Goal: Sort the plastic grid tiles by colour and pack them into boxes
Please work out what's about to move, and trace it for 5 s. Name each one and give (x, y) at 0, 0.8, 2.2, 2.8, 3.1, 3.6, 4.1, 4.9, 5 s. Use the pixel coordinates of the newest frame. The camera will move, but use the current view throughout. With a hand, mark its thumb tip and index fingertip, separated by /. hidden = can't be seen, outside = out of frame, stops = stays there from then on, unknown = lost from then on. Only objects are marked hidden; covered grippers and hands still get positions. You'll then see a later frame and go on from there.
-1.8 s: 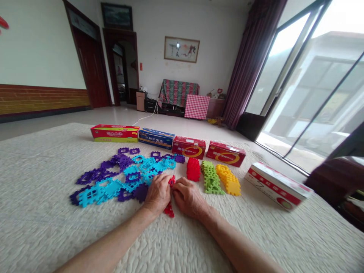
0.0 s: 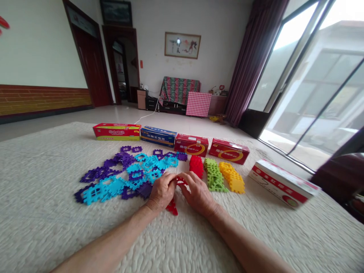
red triangular tile: (180, 181) (192, 175) (195, 174) (195, 174) hidden hidden hidden hidden hidden
red triangular tile: (172, 207) (172, 207) (180, 190) (181, 191) (191, 176) (193, 178) stops
left hand: (174, 179)/(181, 177) (174, 179)/(180, 178) (164, 172)/(169, 168) (165, 174)/(170, 169) (166, 174)/(170, 169) (166, 174)/(172, 170) (168, 176)/(176, 171) (138, 193)/(150, 184) (125, 189)/(136, 178)
right hand: (184, 185)/(177, 178) (200, 174)/(196, 174) (186, 188)/(185, 192) (187, 193)/(181, 186) (195, 181)/(191, 169) (188, 185)/(182, 179) (183, 188)/(179, 190) (181, 190)/(176, 188) (179, 191)/(176, 185)

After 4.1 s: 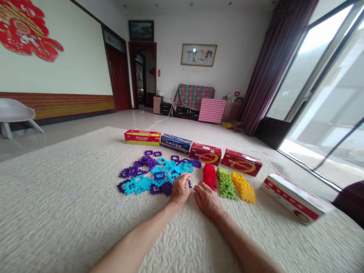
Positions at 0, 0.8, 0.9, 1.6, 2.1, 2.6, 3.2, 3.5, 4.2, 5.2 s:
bunch of light blue tiles: (136, 185) (136, 185) (136, 185) (147, 181) (147, 181) (148, 181) (148, 182) (148, 182) (148, 183) (148, 178)
left hand: (185, 180)/(192, 176) (163, 191)/(172, 184) (154, 186)/(162, 179) (145, 181)/(143, 175) (143, 180)/(145, 173) (154, 180)/(151, 173) (151, 183)/(150, 176) (148, 182)/(149, 174) (145, 180)/(148, 171) (147, 177)/(149, 169)
right hand: (198, 191)/(194, 192) (197, 193)/(192, 190) (195, 193)/(192, 188) (186, 194)/(184, 184) (185, 195)/(178, 187) (171, 201)/(175, 185) (167, 209)/(173, 187) (166, 213)/(172, 187) (168, 209)/(172, 188) (170, 206)/(173, 188)

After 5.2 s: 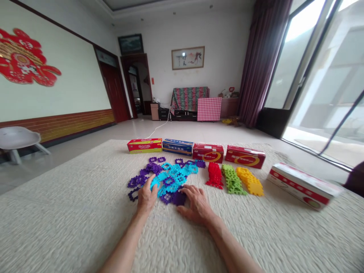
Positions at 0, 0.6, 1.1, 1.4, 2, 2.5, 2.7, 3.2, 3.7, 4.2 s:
bunch of light blue tiles: (155, 184) (160, 184) (188, 185) (186, 188) (183, 192) stops
light blue grid tile: hidden hidden hidden (176, 168) (176, 168) (177, 167) (175, 167) (189, 169) stops
left hand: (154, 184)/(155, 175) (164, 183)/(162, 174) (190, 184)/(190, 174) (181, 180)/(183, 175) (171, 170)/(175, 161) (171, 172)/(178, 162) (171, 172)/(176, 160) (185, 173)/(190, 160) (166, 177)/(168, 175) (165, 178)/(164, 172)
right hand: (180, 209)/(180, 191) (187, 190)/(188, 180) (195, 184)/(193, 179) (191, 187)/(189, 182) (191, 187)/(188, 184) (192, 187)/(188, 184) (192, 187)/(188, 184) (195, 183)/(194, 178) (187, 191)/(185, 184) (186, 194)/(185, 186)

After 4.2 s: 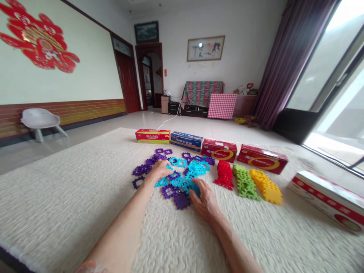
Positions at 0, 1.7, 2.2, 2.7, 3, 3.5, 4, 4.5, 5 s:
light blue square frame tile: (151, 177) (151, 177) (151, 177) (151, 177) (151, 177) (156, 178) (160, 179) stops
left hand: (171, 171)/(170, 165) (180, 167)/(185, 168) (172, 161)/(175, 160) (171, 160)/(175, 158) (169, 157)/(172, 155) (159, 171)/(162, 164) (158, 181)/(165, 176) (156, 177)/(164, 172) (158, 178)/(165, 171)
right hand: (192, 190)/(191, 181) (194, 158)/(197, 159) (192, 154)/(191, 158) unknown

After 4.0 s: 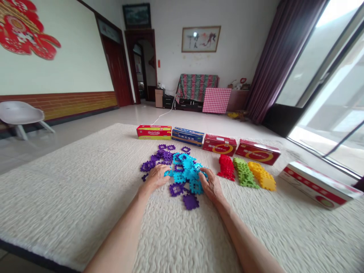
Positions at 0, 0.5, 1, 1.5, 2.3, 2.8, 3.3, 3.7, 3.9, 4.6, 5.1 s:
light blue square frame tile: (168, 174) (167, 170) (168, 172) (167, 172) (168, 171) (168, 171) (197, 164) (201, 163) (198, 165) stops
left hand: (166, 176)/(171, 171) (163, 173)/(170, 167) (166, 173)/(172, 167) (166, 174)/(171, 168) (167, 172)/(172, 167) (169, 171)/(172, 167) (193, 166)/(200, 161) (201, 166)/(204, 160) (188, 153)/(190, 150) (177, 156)/(183, 153) (186, 157)/(193, 157)
right hand: (201, 173)/(199, 170) (202, 174)/(199, 171) (202, 175)/(199, 171) (202, 178)/(199, 174) (204, 182)/(204, 174) (203, 184)/(201, 176) (206, 182)/(202, 176) (209, 178)/(207, 172) (207, 180)/(205, 174) (203, 184)/(199, 176) (205, 180)/(200, 176)

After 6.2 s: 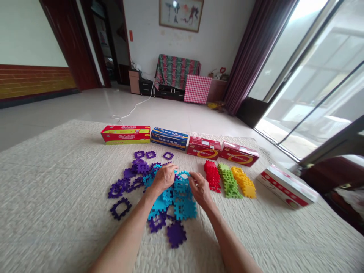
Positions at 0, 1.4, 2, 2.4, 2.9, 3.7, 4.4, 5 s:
light blue square frame tile: (183, 178) (191, 164) (191, 164) (191, 164) hidden hidden hidden hidden
light blue window tile: hidden (179, 185) (182, 171) (182, 172) (192, 166) stops
left hand: (172, 171)/(180, 169) (169, 169)/(176, 166) (178, 173)/(179, 175) (177, 172)/(179, 173) (169, 165)/(173, 164) (159, 161)/(162, 159) (152, 161)/(157, 159) (158, 161)/(161, 161)
right hand: (191, 177)/(187, 175) (183, 192)/(178, 181) (186, 175)/(186, 166) (184, 177)/(184, 163) (193, 170)/(192, 161) (188, 170)/(183, 162) (158, 188)/(155, 177) (168, 178)/(164, 174)

